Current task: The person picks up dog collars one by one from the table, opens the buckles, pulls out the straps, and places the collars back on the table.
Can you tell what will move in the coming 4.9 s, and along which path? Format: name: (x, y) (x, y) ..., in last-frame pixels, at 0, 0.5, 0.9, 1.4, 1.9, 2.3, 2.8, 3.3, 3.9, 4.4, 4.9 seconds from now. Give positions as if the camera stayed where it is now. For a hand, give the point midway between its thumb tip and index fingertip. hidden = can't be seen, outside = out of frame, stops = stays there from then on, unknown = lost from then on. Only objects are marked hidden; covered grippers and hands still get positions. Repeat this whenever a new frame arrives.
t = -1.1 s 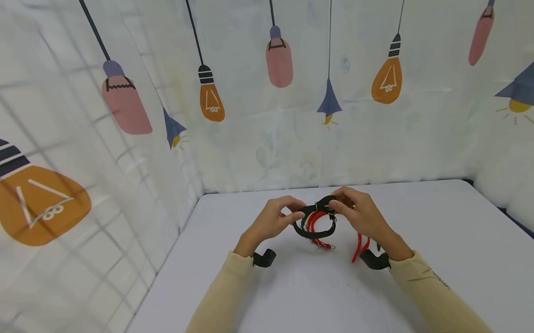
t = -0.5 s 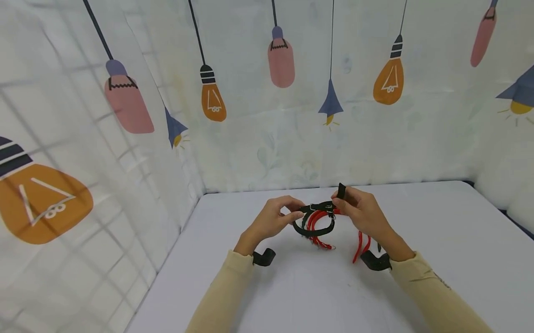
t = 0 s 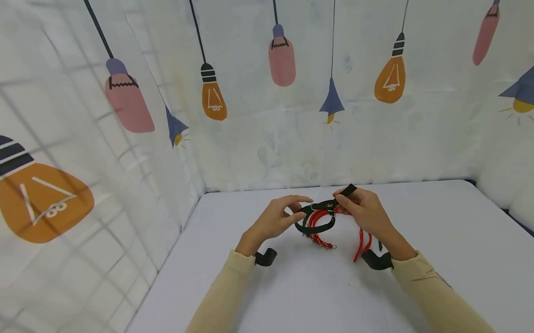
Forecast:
left hand: (302, 211) (305, 216) (305, 215) (303, 215) (302, 215) (300, 215) (304, 213) (311, 218) stops

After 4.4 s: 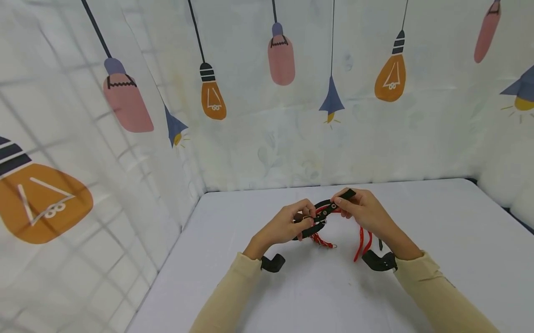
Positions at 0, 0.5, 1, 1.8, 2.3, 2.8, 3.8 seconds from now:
black dog collar with metal buckle: (315, 219) (316, 221) (312, 217) (309, 214) (307, 212) (311, 214) (309, 206)
left hand: (307, 223) (309, 221) (303, 217) (296, 210) (291, 208) (298, 212) (284, 201)
right hand: (327, 204) (325, 205) (319, 212) (319, 214) (320, 212) (318, 214) (329, 210)

